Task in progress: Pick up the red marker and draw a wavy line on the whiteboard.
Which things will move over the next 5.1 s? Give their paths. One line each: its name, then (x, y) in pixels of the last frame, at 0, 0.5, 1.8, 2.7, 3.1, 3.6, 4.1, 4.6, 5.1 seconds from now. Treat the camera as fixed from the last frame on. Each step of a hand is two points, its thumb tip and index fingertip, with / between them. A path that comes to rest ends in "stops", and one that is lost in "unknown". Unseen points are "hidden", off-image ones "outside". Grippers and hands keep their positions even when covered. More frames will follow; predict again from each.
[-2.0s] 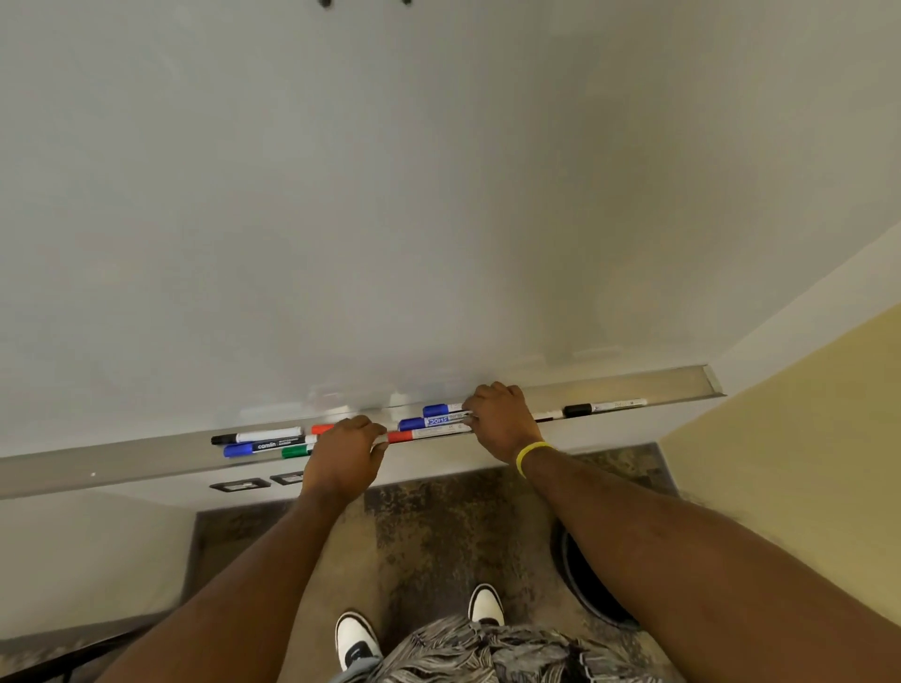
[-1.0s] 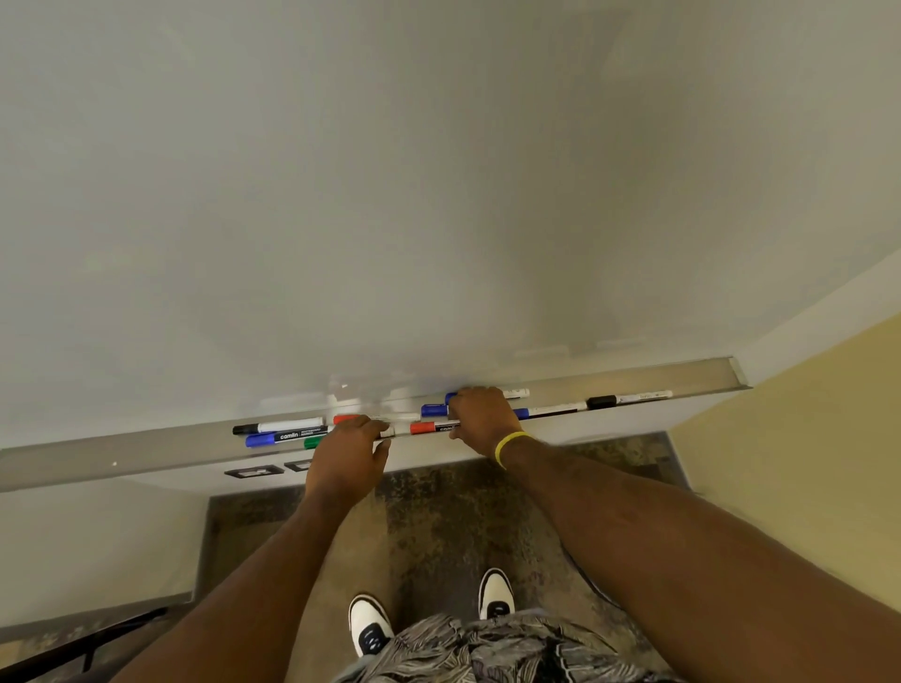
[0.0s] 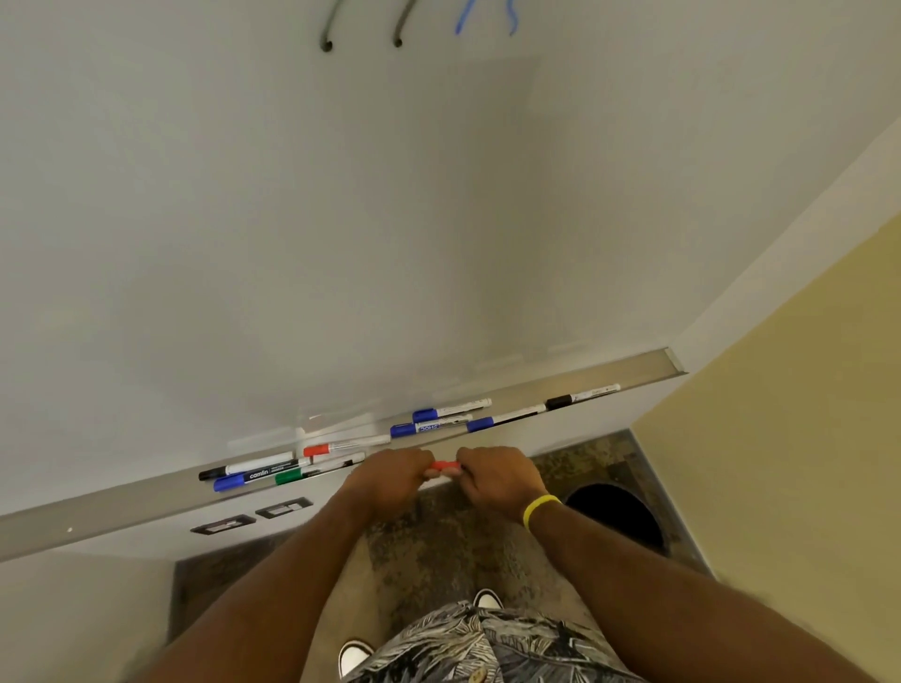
red marker: (456, 468) (491, 451) (494, 289) outside outside (342, 68) (291, 22) outside outside
red marker cap: (410, 454) (415, 437) (437, 439) stops
left hand: (428, 473)/(432, 471) (418, 432)/(407, 436) (412, 294)/(405, 252) outside outside (203, 17)/outside outside outside outside
right hand: (454, 459)/(472, 469) (474, 448)/(488, 462) (485, 288)/(466, 273) outside outside (276, 42)/(294, 30) outside unknown

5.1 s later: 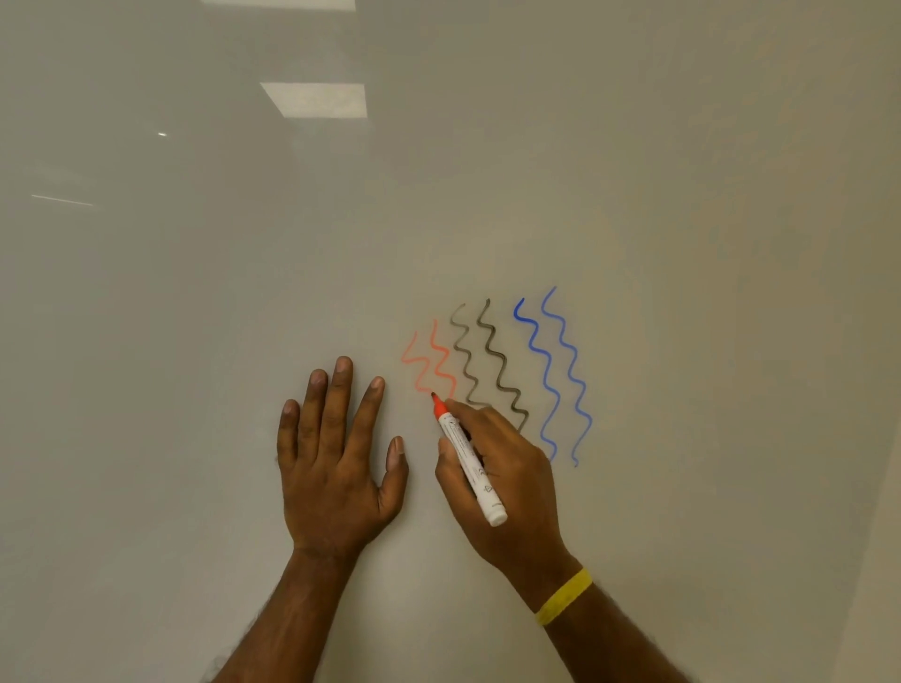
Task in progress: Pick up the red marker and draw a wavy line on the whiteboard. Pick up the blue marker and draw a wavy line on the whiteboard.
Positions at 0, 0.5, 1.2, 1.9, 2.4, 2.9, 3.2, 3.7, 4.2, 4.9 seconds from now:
red marker: (469, 460) (477, 524) (564, 597) outside outside outside outside outside outside outside
left hand: (396, 433)/(364, 371) (393, 433)/(365, 374) (409, 484)/(376, 423) outside outside outside outside outside outside outside
right hand: (439, 442)/(441, 405) (455, 505)/(457, 467) (528, 577)/(524, 555) outside outside outside outside outside outside outside

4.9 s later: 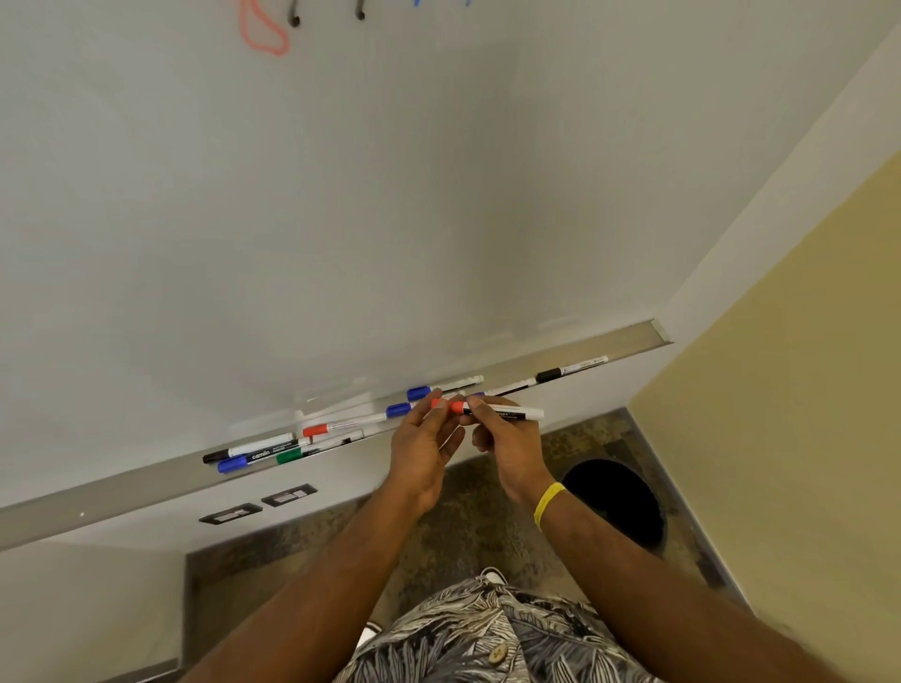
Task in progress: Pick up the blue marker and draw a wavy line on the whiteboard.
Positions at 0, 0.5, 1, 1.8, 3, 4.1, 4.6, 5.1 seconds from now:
red marker: (496, 411) (503, 401) (490, 406) (497, 380) stops
red marker cap: (442, 404) (464, 405) (466, 414) (481, 383) hidden (473, 390) stops
blue marker with black label: (445, 386) (445, 386) (445, 386) (445, 386) (440, 387) (433, 453) (425, 444) (459, 437)
blue marker cap: (418, 393) (418, 393) (418, 393) (418, 393) (419, 390) (404, 441) (385, 434) (366, 428)
left hand: (443, 404)/(447, 394) (445, 406)/(459, 405) (458, 419)/(459, 412) (429, 433)/(425, 424) (389, 448)/(382, 436) (408, 437)/(417, 449) (386, 424)/(401, 438) (370, 429)/(370, 428)
right hand: (474, 401)/(467, 404) (481, 394)/(472, 404) (510, 399)/(529, 383) (492, 381)/(487, 376) (456, 382)/(456, 380) (420, 451)/(419, 447) (423, 438)/(437, 455) (451, 439)/(449, 439)

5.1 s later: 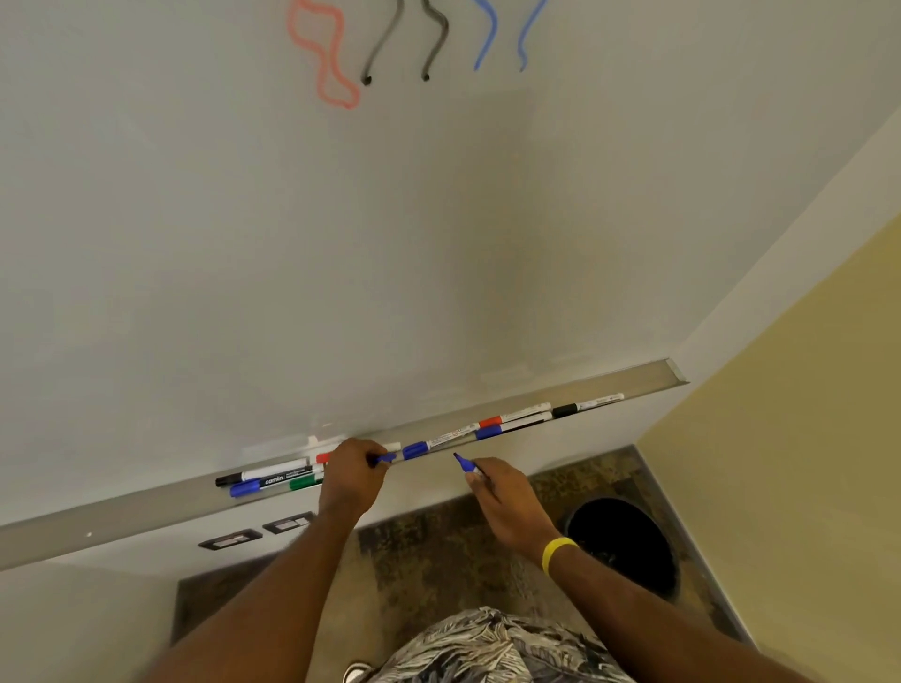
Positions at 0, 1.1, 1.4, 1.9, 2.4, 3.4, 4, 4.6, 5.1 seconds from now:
blue marker with black label: (476, 470) (461, 387) (427, 275) outside (245, 16) outside (309, 172) (411, 285) (480, 390)
left hand: (385, 458)/(384, 457) (326, 339)/(306, 303) (205, 116)/(145, 14) outside outside (162, 17)/outside (164, 33)/outside (275, 231)/(202, 133) (374, 421)/(366, 366)
right hand: (469, 472)/(465, 472) (467, 372)/(442, 345) (366, 246)/(380, 223) outside outside outside (305, 176)/(291, 124) (391, 283)/(384, 255) (470, 388)/(456, 383)

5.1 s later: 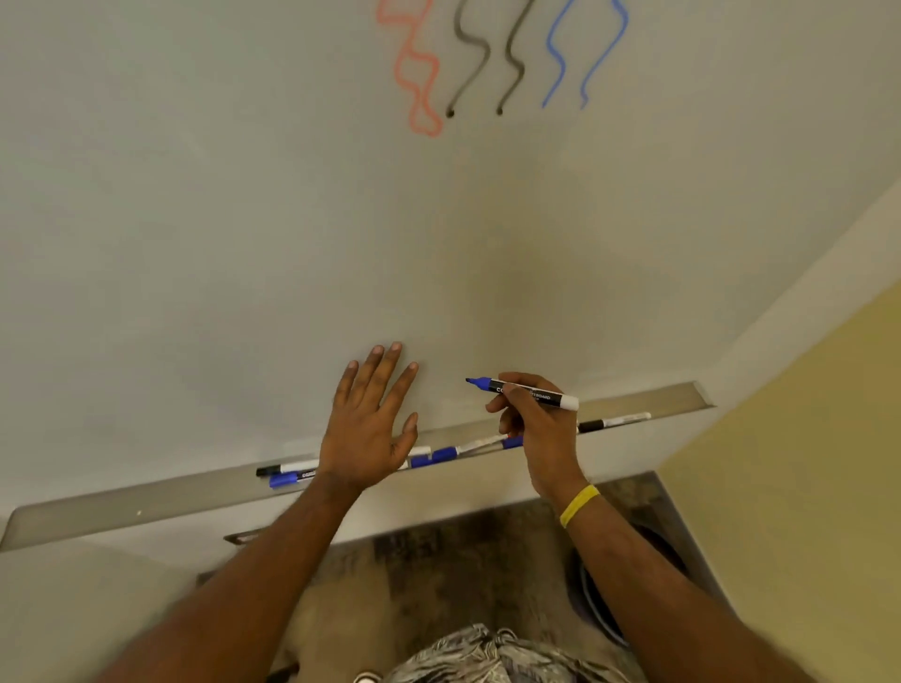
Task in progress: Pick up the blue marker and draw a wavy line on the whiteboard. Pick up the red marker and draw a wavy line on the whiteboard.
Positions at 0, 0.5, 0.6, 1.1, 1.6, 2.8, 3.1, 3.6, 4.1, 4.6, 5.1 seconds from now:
blue marker with black label: (524, 391) (533, 458) (536, 464) (546, 478) (541, 466) (555, 467) (538, 503) (596, 534) (639, 587) stops
blue marker cap: (420, 460) (424, 459) (425, 459) (422, 459) (446, 456) (540, 475) (544, 494) (621, 514) (695, 572) hidden hidden
left hand: (416, 418)/(411, 367) (422, 465)/(422, 453) (424, 462)/(425, 452) (423, 462)/(422, 455) (456, 462)/(454, 450) (542, 483)/(544, 472) (553, 502)/(545, 489) (614, 509)/(609, 479) (639, 530)/(635, 500) (603, 534)/(579, 490) (491, 509)/(470, 465)
right hand: (510, 391)/(498, 386) (525, 441)/(512, 441) (528, 446)/(517, 445) (540, 456)/(529, 454) (540, 446)/(527, 450) (568, 460)/(547, 486) (581, 502)/(585, 504) (641, 527)/(641, 523) (724, 566)/(742, 537) (659, 567)/(683, 519) (540, 511)/(550, 458)

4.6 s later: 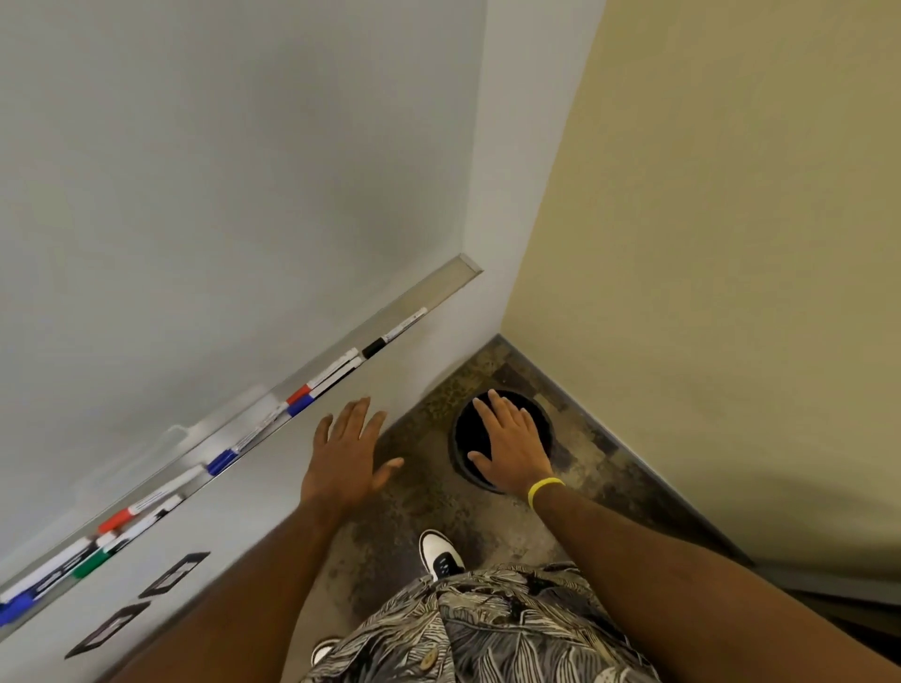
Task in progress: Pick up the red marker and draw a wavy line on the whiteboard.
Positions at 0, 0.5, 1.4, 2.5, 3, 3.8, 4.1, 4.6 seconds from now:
blue marker with white barrel: (248, 439) (248, 439) (240, 444) (242, 485) (247, 483) (278, 419) (276, 406) (101, 362)
blue marker cap: (221, 462) (220, 461) (218, 461) hidden hidden (223, 450) (227, 451) (114, 500)
left hand: (399, 455)/(375, 420) (274, 499)/(245, 461) (153, 526)/(111, 496) (214, 486)/(228, 479) (215, 484)/(228, 478) (226, 450)/(225, 447) (214, 445)/(216, 433) outside
right hand: (466, 450)/(473, 396) (335, 466)/(325, 410) (237, 443)/(236, 440) (231, 488)/(244, 481) (230, 486)/(253, 486) (261, 426)/(266, 425) (255, 414)/(260, 415) (95, 356)/(70, 341)

